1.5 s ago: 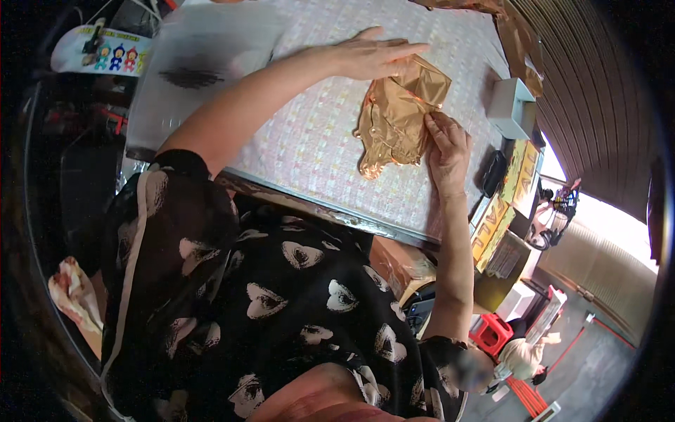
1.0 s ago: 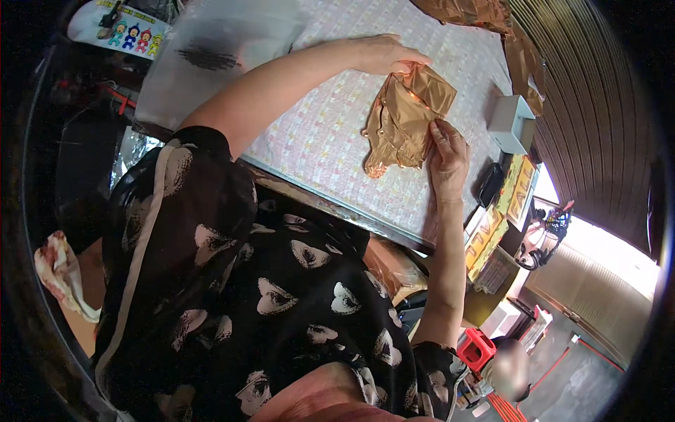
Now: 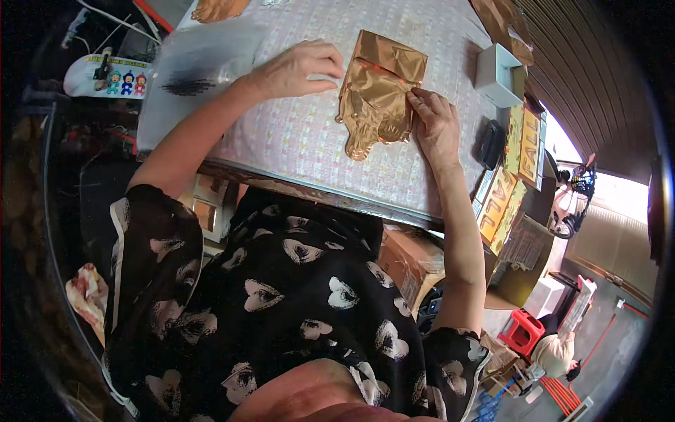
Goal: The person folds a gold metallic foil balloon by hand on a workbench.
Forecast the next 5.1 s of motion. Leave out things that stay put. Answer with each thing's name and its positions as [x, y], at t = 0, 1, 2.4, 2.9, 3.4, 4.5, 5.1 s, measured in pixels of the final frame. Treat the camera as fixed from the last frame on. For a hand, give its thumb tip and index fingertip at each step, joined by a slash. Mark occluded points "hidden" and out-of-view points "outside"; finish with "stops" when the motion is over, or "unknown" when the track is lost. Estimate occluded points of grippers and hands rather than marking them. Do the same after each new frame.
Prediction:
gold foil balloon: [380, 93] [385, 87] [388, 71] [386, 70] [388, 70] [382, 69] [397, 74]
left hand: [331, 88]/[342, 73] [343, 94]/[356, 89] [354, 85]/[350, 81] [357, 80]/[345, 80] [356, 80]/[344, 80] [348, 84]/[336, 83] [383, 87]/[383, 51]
right hand: [418, 109]/[410, 94] [422, 108]/[415, 95] [415, 116]/[419, 110] [414, 105]/[416, 106] [398, 111]/[428, 80] [383, 104]/[413, 79] [382, 103]/[412, 80]

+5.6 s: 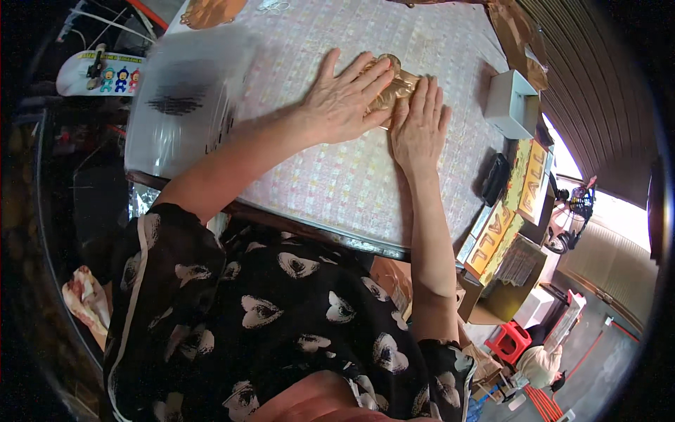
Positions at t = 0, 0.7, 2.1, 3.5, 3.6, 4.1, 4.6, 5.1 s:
left hand: [383, 113]/[388, 70] [381, 112]/[386, 68] [386, 92]/[375, 69] [379, 72]/[371, 62] [370, 62]/[367, 47] [364, 101]/[379, 73] [361, 103]/[379, 74] [365, 106]/[381, 75]
right hand: [401, 100]/[426, 79] [394, 127]/[427, 102] [374, 126]/[413, 101] unknown

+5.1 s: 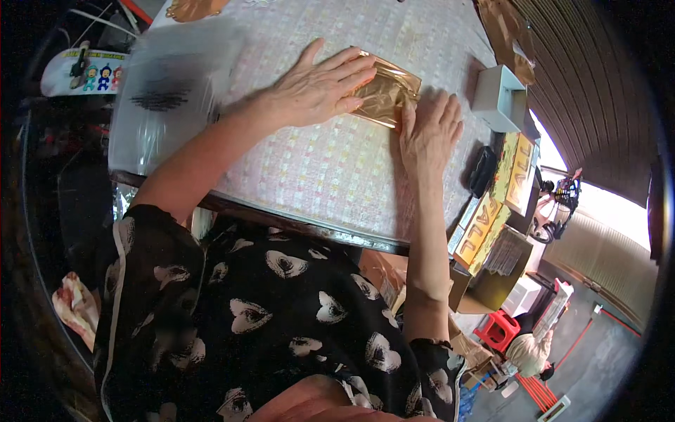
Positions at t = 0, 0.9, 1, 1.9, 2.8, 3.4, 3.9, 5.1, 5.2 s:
gold foil balloon: [384, 91] [388, 84] [385, 81] [406, 124] [440, 184] [473, 279] [472, 284] [391, 150] [390, 147]
FALL printed backing card: [520, 172] [520, 172] [520, 172] [520, 172] [520, 172] [520, 172] [526, 176] [335, 120] [342, 128]
left hand: [353, 99]/[369, 68] [352, 111]/[360, 101] [354, 106]/[358, 101] [393, 121]/[397, 113] [428, 181]/[427, 175] [483, 186]/[486, 171] [496, 180]/[495, 180] [335, 72]/[332, 52] [323, 58]/[320, 39]
right hand: [405, 104]/[440, 88] [365, 126]/[379, 93] [364, 122]/[378, 91] [425, 137]/[416, 134] [454, 206]/[451, 201] [478, 297]/[475, 295] [476, 301]/[474, 296] [419, 173]/[414, 169] [417, 171]/[413, 168]

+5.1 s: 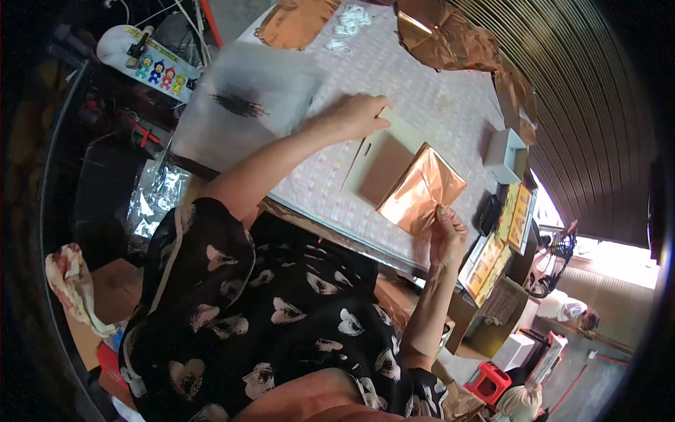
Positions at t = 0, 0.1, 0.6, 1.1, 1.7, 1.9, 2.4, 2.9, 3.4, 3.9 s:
gold foil balloon: [422, 190] [421, 188] [416, 192] [428, 192] [447, 215] [449, 212] [432, 194] [394, 164] stops
small white ribbon coil: hidden hidden hidden [385, 117] [395, 161] [395, 167] [393, 159] hidden hidden hidden
left hand: [384, 122]/[383, 105] [377, 109]/[375, 93] [326, 49]/[315, 49] [379, 120]/[370, 114] [385, 171]/[385, 161] [391, 171]/[401, 160] [382, 141]/[391, 130] [371, 126]/[379, 116] [391, 178]/[404, 147] [385, 173]/[395, 136]
right hand: [442, 209]/[438, 206] [441, 208]/[437, 205] [436, 214]/[433, 212] [441, 216]/[438, 216] [457, 237]/[455, 239] [460, 234]/[456, 237] [451, 215]/[446, 214] [420, 169]/[416, 173] [416, 174]/[429, 160] [395, 179]/[416, 152]

